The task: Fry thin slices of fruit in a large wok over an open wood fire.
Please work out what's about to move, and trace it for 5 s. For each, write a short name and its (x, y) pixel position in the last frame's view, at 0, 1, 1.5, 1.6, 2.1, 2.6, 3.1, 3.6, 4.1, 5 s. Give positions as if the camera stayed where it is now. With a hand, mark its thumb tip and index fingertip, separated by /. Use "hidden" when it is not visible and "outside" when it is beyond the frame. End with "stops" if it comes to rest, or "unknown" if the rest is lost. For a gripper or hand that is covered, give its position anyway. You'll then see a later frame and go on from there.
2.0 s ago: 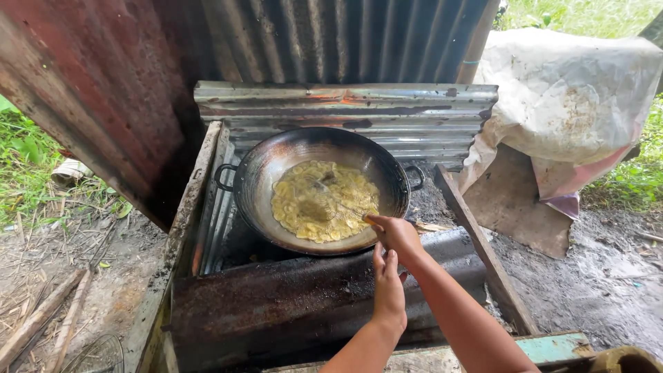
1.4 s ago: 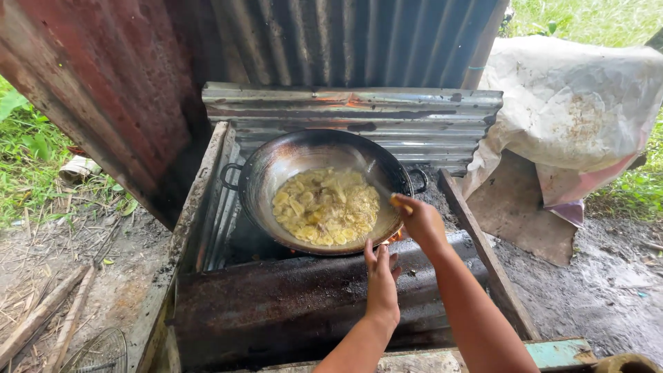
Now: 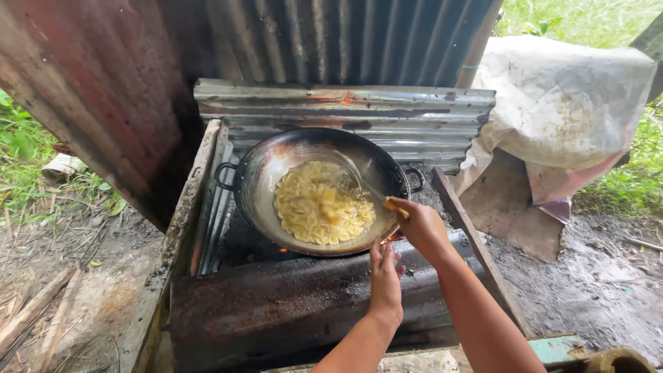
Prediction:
wire skimmer with yellow handle: (365, 186) (378, 215) (371, 209) (370, 206) (360, 187) (347, 207) (355, 199) (358, 195) (348, 183) (335, 215)
left hand: (387, 246)/(381, 235) (393, 254)/(389, 243) (388, 256)/(384, 246) (384, 255)/(380, 245) (373, 249)/(371, 239) (373, 245)/(372, 236) (375, 245)/(370, 237) (373, 247)/(365, 236) (368, 257)/(365, 246) (368, 278)/(368, 265)
right hand: (394, 214)/(388, 202) (423, 219)/(410, 210) (392, 206)/(388, 198) (385, 206)/(382, 199) (370, 199)/(368, 191) (378, 233)/(368, 217) (389, 222)/(382, 211) (376, 207)/(373, 200) (367, 210)/(362, 199) (367, 258)/(360, 239)

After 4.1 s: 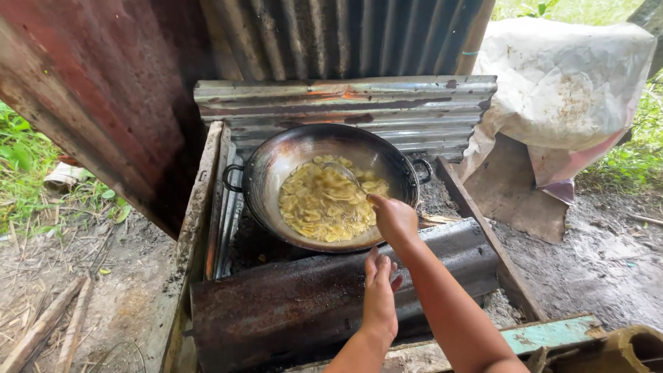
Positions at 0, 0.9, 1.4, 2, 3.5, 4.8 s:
wire skimmer with yellow handle: (354, 182) (346, 217) (372, 216) (379, 226) (383, 257) (351, 229)
left hand: (384, 258)/(378, 246) (386, 280)/(383, 265) (414, 281)/(399, 271) (413, 307)/(407, 296) (400, 355)/(391, 333) (383, 303)/(383, 296)
right hand: (376, 209)/(370, 198) (382, 259)/(373, 240) (397, 288)/(397, 262) (411, 313)/(412, 285) (392, 362)/(398, 327) (504, 184)/(502, 178)

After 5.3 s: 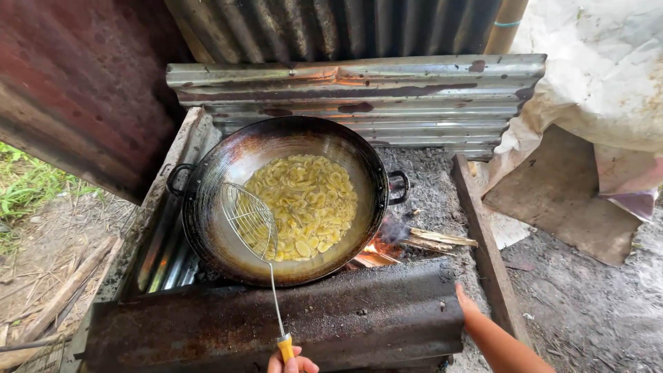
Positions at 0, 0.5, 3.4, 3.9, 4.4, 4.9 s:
wire skimmer with yellow handle: (270, 264) (279, 266) hidden hidden (281, 261) (240, 240)
pale firewood stick: (439, 237) (439, 237) (434, 217) (423, 238) (411, 248) (411, 248)
right hand: (454, 282)/(453, 301) (460, 299)/(452, 272) (450, 218)/(445, 213) (436, 235)/(433, 230) (498, 170)/(496, 159) outside/(252, 325)

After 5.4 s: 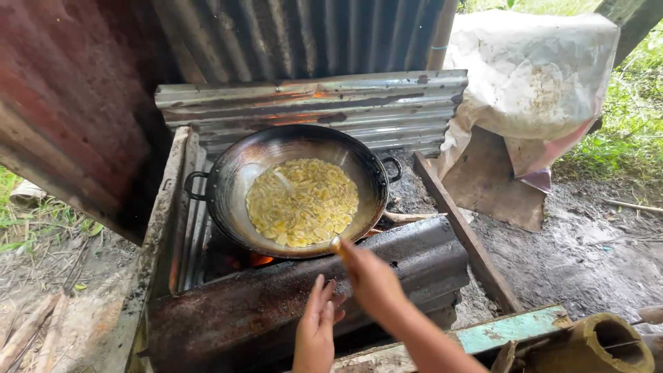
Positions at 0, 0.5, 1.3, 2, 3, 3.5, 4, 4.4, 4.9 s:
wire skimmer with yellow handle: (309, 212) (340, 191) (359, 192) (322, 187) (347, 213) (367, 215) (352, 205) (342, 190) (335, 197)
left hand: (327, 300)/(321, 278) (293, 312)/(307, 317) (369, 218)/(361, 214) (376, 210)/(351, 204) (390, 245)/(374, 235) (398, 242)/(382, 230) (383, 235)/(366, 224) (377, 231)/(359, 223) (366, 235)/(358, 227)
right hand: (355, 269)/(343, 242) (364, 202)/(356, 190) (372, 204)/(366, 192) (356, 202)/(350, 188) (398, 241)/(376, 218) (404, 235)/(386, 216) (373, 214)/(367, 201) (359, 197)/(355, 186) (368, 221)/(360, 204)

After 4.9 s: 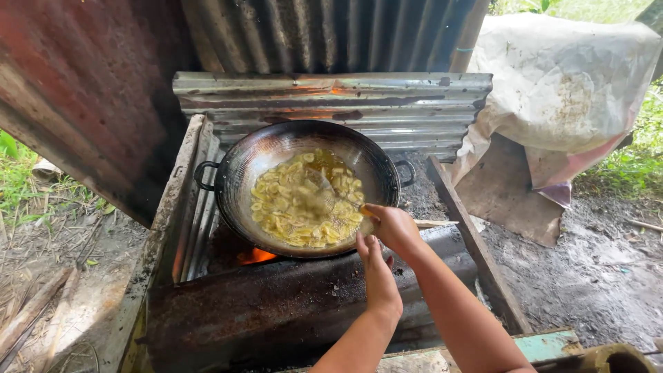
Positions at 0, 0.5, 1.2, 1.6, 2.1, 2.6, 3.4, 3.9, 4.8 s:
wire skimmer with yellow handle: (340, 198) (346, 207) (340, 192) (321, 208) (331, 203) (358, 177) (349, 183) (337, 202) (317, 211)
left hand: (368, 239)/(360, 230) (378, 244)/(368, 236) (382, 237)/(358, 225) (367, 256)/(341, 244) (377, 259)/(348, 247) (386, 253)/(356, 238) (375, 234)/(353, 226) (386, 243)/(363, 234) (361, 246)/(337, 241)
right hand: (371, 225)/(365, 206) (383, 242)/(373, 220) (359, 226)/(358, 208) (347, 247)/(341, 224) (359, 254)/(352, 226) (379, 222)/(374, 200) (367, 204)/(360, 190) (376, 240)/(366, 213) (339, 228)/(331, 211)

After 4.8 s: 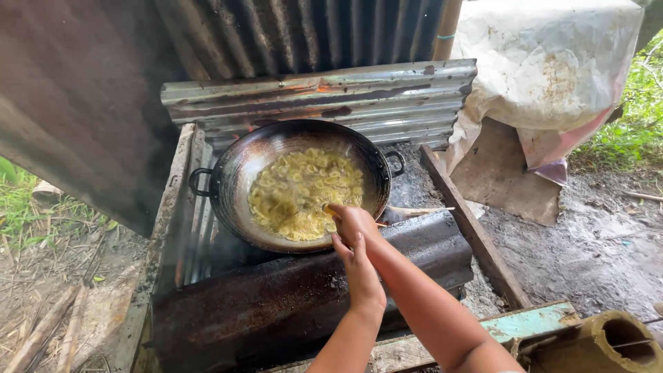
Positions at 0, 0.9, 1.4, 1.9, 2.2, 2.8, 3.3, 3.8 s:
wire skimmer with yellow handle: (314, 205) (340, 209) (335, 195) (352, 159) (327, 181) (354, 157) (345, 171) (360, 184)
left hand: (357, 234)/(336, 232) (371, 233)/(380, 222) (383, 245)/(363, 245) (364, 242)/(345, 240) (357, 240)/(342, 234) (373, 236)/(357, 228) (369, 241)/(354, 233) (376, 243)/(363, 233)
right hand: (337, 219)/(328, 204) (374, 243)/(369, 228) (369, 229)/(361, 212) (377, 191)/(372, 178) (358, 186)/(351, 174) (374, 183)/(368, 170) (365, 181)/(360, 169) (376, 199)/(371, 187)

